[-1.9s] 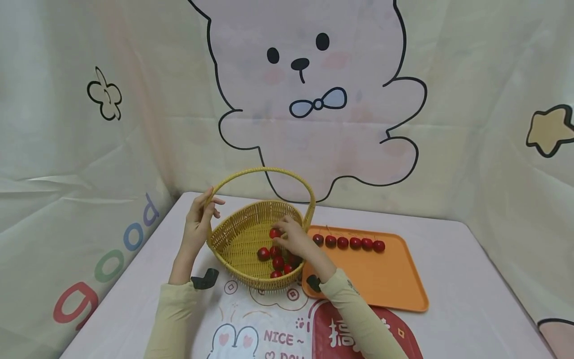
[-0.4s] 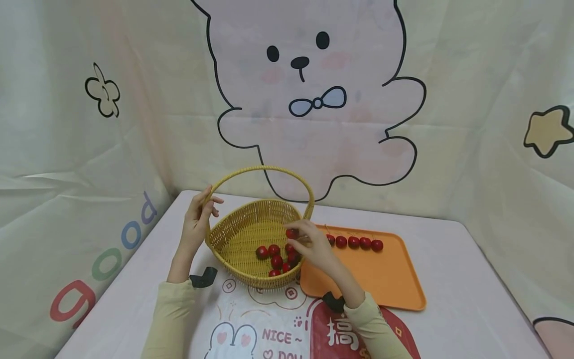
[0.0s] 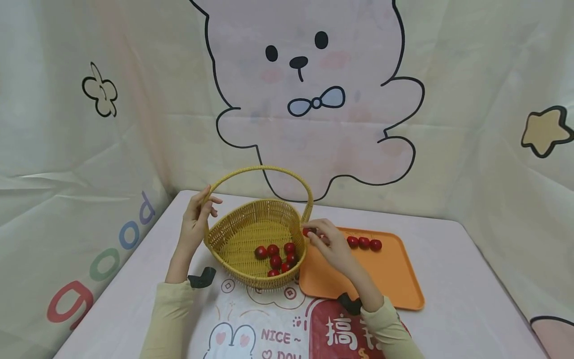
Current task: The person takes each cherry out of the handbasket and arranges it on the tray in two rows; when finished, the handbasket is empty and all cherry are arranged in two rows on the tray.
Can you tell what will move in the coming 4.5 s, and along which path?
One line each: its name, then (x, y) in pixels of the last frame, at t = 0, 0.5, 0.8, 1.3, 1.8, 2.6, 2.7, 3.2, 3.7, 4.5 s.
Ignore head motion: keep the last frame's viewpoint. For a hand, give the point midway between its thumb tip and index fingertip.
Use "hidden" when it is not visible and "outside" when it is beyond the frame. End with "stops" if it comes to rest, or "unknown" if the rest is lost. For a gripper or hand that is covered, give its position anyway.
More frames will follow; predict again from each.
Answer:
red cherry: (308, 231) (332, 232) (344, 231) (361, 232) (381, 235) (391, 243) (390, 243) stops
right hand: (310, 232) (334, 233) (347, 232) (364, 233) (385, 236) (395, 245) stops

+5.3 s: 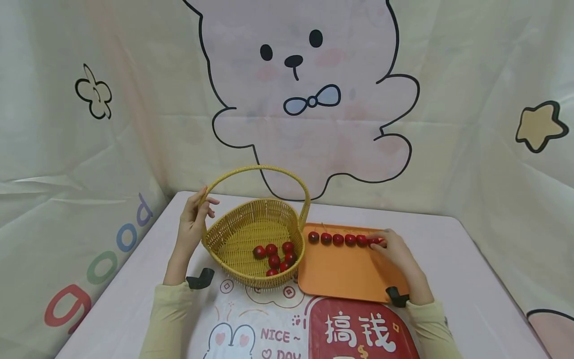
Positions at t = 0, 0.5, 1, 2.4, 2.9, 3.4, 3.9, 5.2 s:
red cherry: (258, 252) (258, 252) (258, 252) (258, 252) (258, 252) (257, 252) (254, 246) (276, 250)
right hand: (375, 243) (365, 243) (345, 243) (267, 251) (260, 253) (256, 255) (253, 249) (276, 252)

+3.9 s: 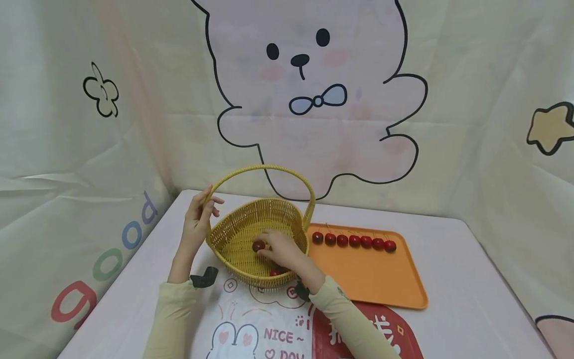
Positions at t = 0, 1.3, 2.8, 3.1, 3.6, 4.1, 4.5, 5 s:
red cherry: (258, 245) (281, 251) (320, 258) stops
right hand: (258, 248) (280, 252) (321, 258) (320, 262) (319, 264) (320, 265) (321, 264) (317, 258)

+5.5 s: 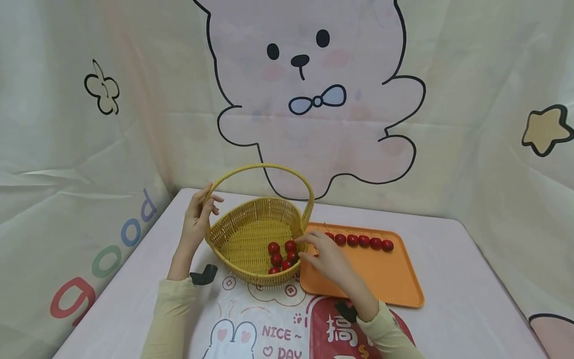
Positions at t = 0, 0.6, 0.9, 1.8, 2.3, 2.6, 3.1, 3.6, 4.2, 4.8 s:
red cherry: (274, 271) (274, 271) (274, 271) (271, 270) (269, 270) (268, 269) (266, 268) (263, 259) (267, 245) (282, 247)
right hand: (300, 250) (279, 257) (274, 264) (273, 273) (271, 273) (271, 272) (268, 270) (263, 261) (268, 249) (284, 251)

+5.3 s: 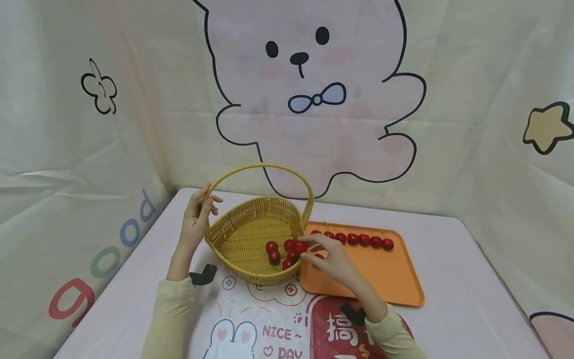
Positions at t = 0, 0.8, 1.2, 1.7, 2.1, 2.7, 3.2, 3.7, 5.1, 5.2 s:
red cherry: (301, 246) (327, 248) (333, 254) stops
right hand: (304, 250) (329, 252) (335, 257) (337, 260) (336, 260) (335, 260) (332, 253) (317, 252) (274, 243) (273, 244)

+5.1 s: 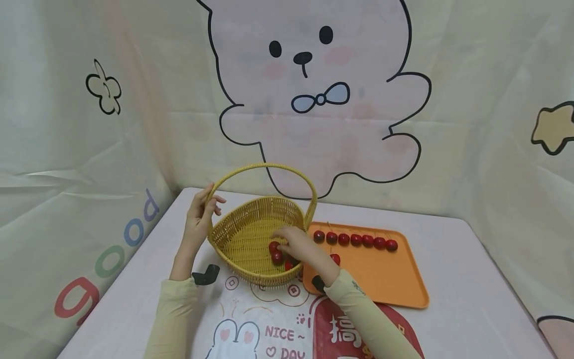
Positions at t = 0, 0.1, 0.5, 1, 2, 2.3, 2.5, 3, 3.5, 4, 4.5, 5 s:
red cherry: (274, 247) (274, 247) (275, 247) (274, 242) (278, 230) (279, 227) (280, 227) (287, 233) (298, 235) (310, 244) (329, 250) (342, 249)
right hand: (277, 244) (276, 244) (275, 248) (274, 244) (277, 232) (278, 229) (279, 229) (287, 236) (293, 239) (307, 248) (329, 255) (341, 253)

